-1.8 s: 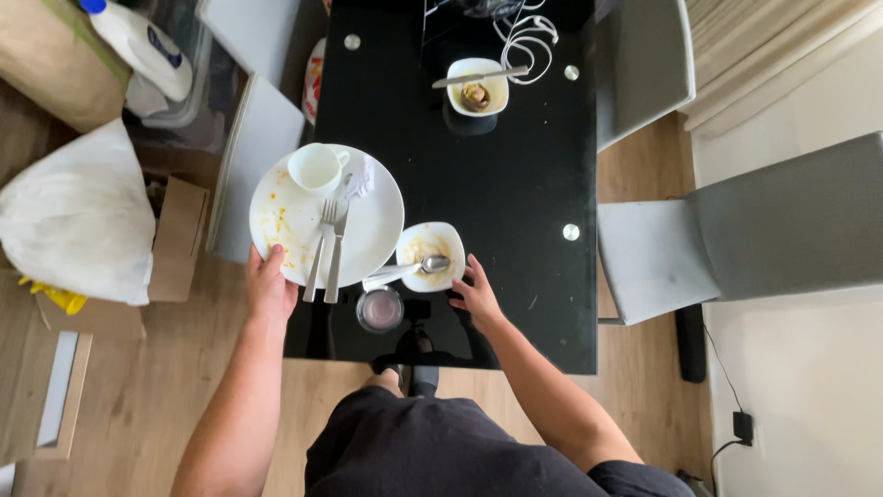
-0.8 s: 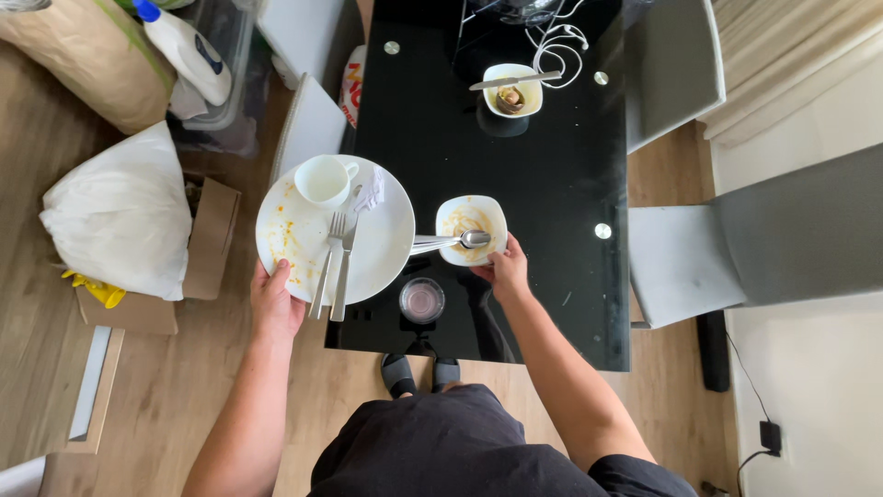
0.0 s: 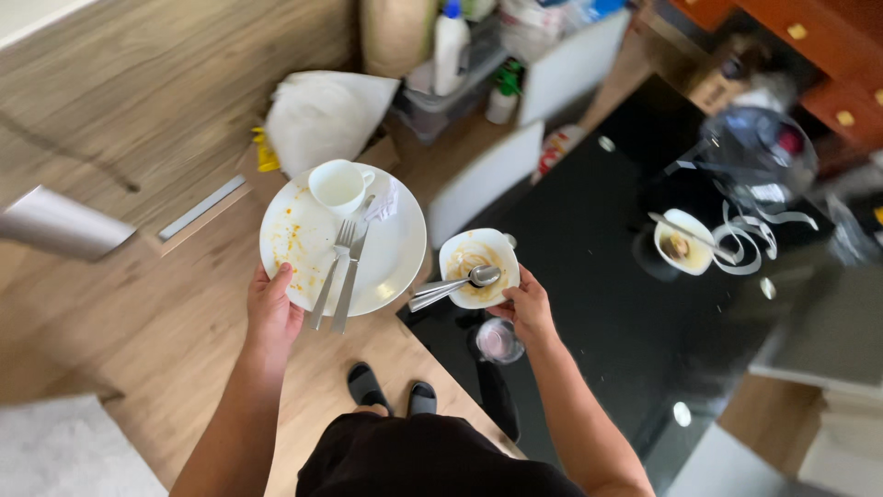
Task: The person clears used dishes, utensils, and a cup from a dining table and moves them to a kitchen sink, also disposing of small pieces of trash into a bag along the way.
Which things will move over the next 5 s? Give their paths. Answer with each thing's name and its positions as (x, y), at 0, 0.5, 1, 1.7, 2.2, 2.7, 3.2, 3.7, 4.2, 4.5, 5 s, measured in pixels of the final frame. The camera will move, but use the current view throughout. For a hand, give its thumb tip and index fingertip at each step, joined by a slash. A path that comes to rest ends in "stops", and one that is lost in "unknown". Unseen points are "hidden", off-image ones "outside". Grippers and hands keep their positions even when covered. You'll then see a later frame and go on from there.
large white plate with food stains: (342, 240) (150, 292) outside outside outside outside outside outside outside outside outside
small square white bowl: (479, 268) (322, 243) (127, 235) outside outside outside outside outside outside outside outside
small white cup: (338, 186) (105, 242) outside outside outside outside outside outside outside outside outside
crumpled paper scrap: (382, 203) (170, 236) outside outside outside outside outside outside outside outside outside
left hand: (286, 263)/(276, 246) (94, 348)/(77, 337) outside outside outside outside outside outside outside outside outside
right hand: (506, 293)/(516, 262) (353, 252)/(348, 222) (152, 232)/(140, 206) outside outside outside outside outside outside outside outside

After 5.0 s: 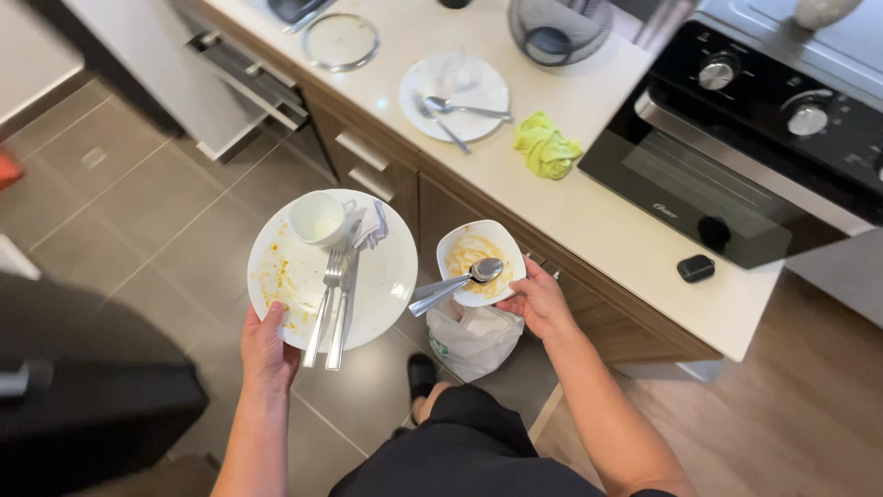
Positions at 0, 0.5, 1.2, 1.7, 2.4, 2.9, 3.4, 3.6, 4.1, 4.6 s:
large white plate with food stains: (333, 271) (375, 148) (440, 82) (421, 65) (418, 64) (426, 64) outside outside (394, 34) (401, 46)
small square white bowl: (480, 264) (505, 204) (515, 179) (510, 156) stops
small white cup: (317, 220) (380, 91) (467, 26) (443, 3) (439, 3) outside outside outside outside (430, 15)
crumpled paper scrap: (370, 226) (420, 116) (491, 67) (468, 41) (467, 44) (475, 40) outside outside (429, 22) hidden
left hand: (277, 303)/(262, 285) (322, 149)/(317, 134) (392, 52)/(398, 44) (368, 33)/(373, 26) (367, 33)/(374, 27) (375, 27)/(382, 23) outside outside (359, 1)/outside (381, 4)/(392, 3)
right hand: (512, 286)/(516, 255) (519, 227)/(539, 210) (515, 199)/(540, 193) (538, 174)/(556, 167) (523, 203)/(549, 190) (525, 142)/(544, 130) outside outside (372, 10)/outside (390, 7)/outside

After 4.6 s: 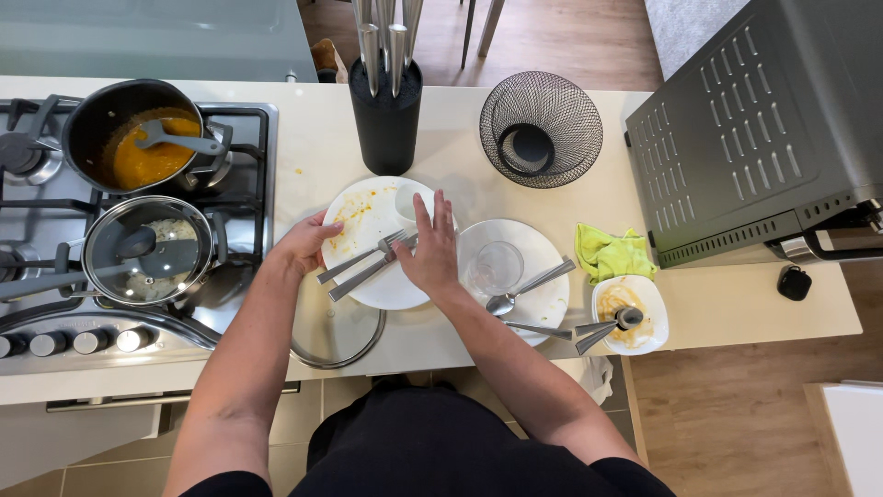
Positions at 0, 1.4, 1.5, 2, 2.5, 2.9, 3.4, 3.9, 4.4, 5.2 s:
small white cup: (411, 202) hidden hidden hidden (396, 191) stops
crumpled paper scrap: hidden (431, 223) (431, 223) (446, 226) (512, 250) (640, 357) (711, 412) (625, 385) (571, 377) hidden
left hand: (344, 225)/(340, 205) (408, 236)/(407, 211) (426, 238)/(430, 214) (447, 225)/(440, 219) (514, 259)/(507, 248) (635, 361)/(627, 347) (700, 408)/(707, 410) (623, 382)/(622, 382) (576, 376)/(574, 368) (578, 416)/(574, 404)
right hand: (394, 246)/(415, 197) (425, 277)/(443, 230) (454, 281)/(479, 233) (483, 289)/(524, 237) (559, 319)/(584, 283) (661, 452)/(670, 441) outside outside outside outside

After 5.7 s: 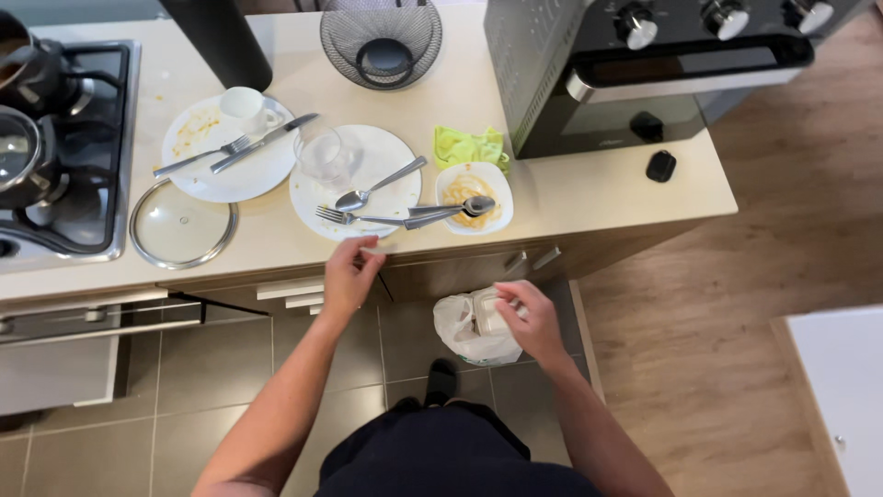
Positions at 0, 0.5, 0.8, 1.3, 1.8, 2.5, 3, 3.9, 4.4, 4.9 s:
metal fork: (362, 218) (366, 223) (381, 214) (394, 162) (441, 161) (457, 180) (457, 180) (457, 180) (457, 180) (449, 179)
metal spoon: (378, 185) (378, 185) (378, 185) (378, 185) (378, 185) (378, 185) (402, 166) (451, 180) (447, 189) (448, 196)
left hand: (381, 255)/(376, 238) (387, 229)/(388, 228) (382, 219)/(377, 216) (382, 167)/(380, 163) (431, 151)/(418, 135) (410, 161)/(408, 156) (390, 168)/(391, 166) (443, 173)/(427, 147) (429, 174)/(406, 167) (406, 165)/(421, 189)
right hand: (497, 304)/(496, 289) (431, 242)/(428, 237) (451, 211)/(447, 208) (489, 203)/(494, 193) (504, 218)/(510, 198) (514, 219)/(523, 201) (512, 216)/(519, 200) (510, 215)/(518, 199) (506, 212)/(510, 193) (505, 206)/(505, 187)

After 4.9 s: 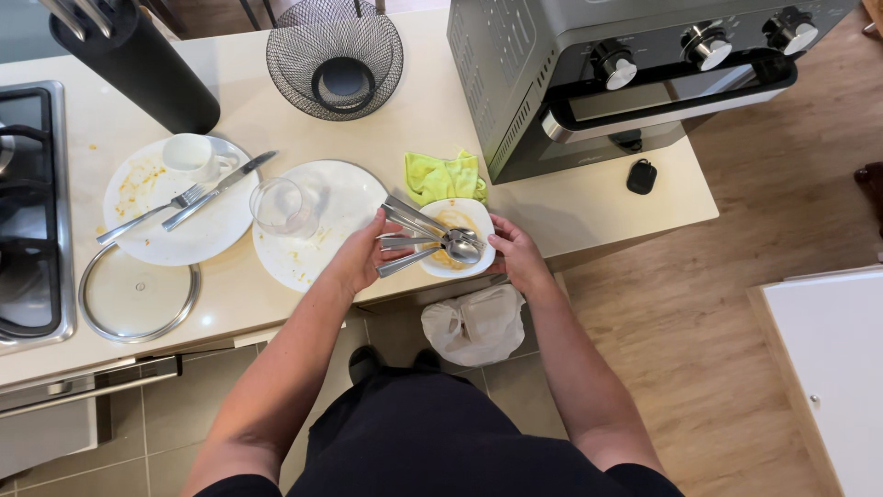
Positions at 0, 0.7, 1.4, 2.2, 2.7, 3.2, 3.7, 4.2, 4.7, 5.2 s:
small square white bowl: (455, 237) (458, 238) (442, 235) (355, 222) (345, 229) (339, 225) (328, 238) stops
small white cup: (188, 155) (188, 155) (188, 155) (188, 155) (188, 155) (188, 155) (188, 155) (188, 155) (183, 145) (293, 166)
clear drinking glass: (284, 206) (284, 206) (284, 206) (192, 164) (192, 155) (200, 146) (295, 189) (298, 169) (297, 162) (411, 208)
metal fork: (428, 224) (426, 222) (407, 214) (319, 199) (317, 210) (315, 212) (291, 200) (263, 186) (263, 186) hidden
metal spoon: (428, 233) (421, 230) (401, 223) (306, 206) (307, 215) (310, 219) (289, 209) (265, 198) (265, 198) hidden
left hand: (379, 207)/(398, 228) (375, 237)/(363, 220) (318, 237)/(252, 167) (209, 184)/(134, 113) (200, 177)/(138, 96) (212, 168)/(146, 85) (290, 218)/(238, 119) (200, 173)/(146, 114) (207, 170)/(165, 108) (294, 216)/(296, 117)
right hand: (488, 237)/(487, 214) (484, 241)/(482, 217) (469, 239)/(469, 212) (381, 225)/(380, 200) (372, 233)/(374, 207) (367, 225)/(376, 204) (284, 238)/(312, 159) (257, 214)/(284, 152) (248, 193)/(287, 141) (349, 224)/(406, 190)

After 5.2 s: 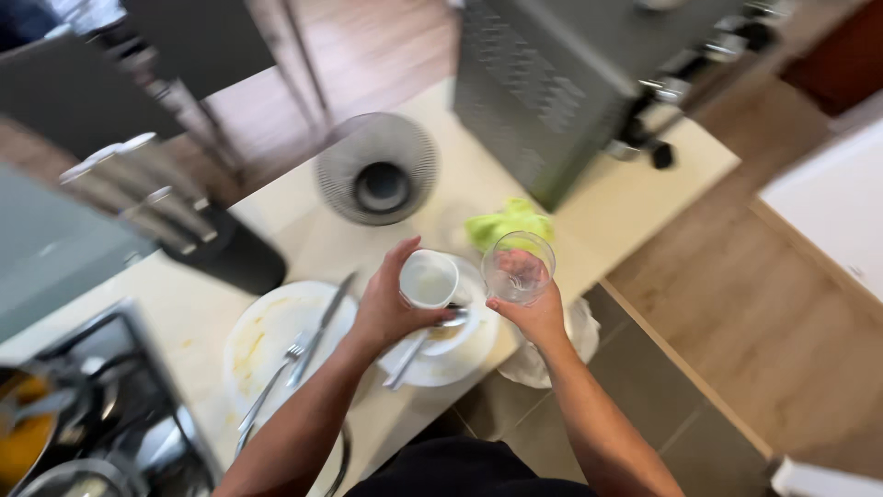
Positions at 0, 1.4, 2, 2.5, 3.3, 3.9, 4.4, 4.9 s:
small white cup: (429, 279) outside outside outside outside stops
clear drinking glass: (519, 268) outside outside outside outside outside outside outside
left hand: (452, 322)/(413, 236) outside outside outside outside outside outside outside
right hand: (484, 307)/(516, 254) outside outside outside outside outside outside outside

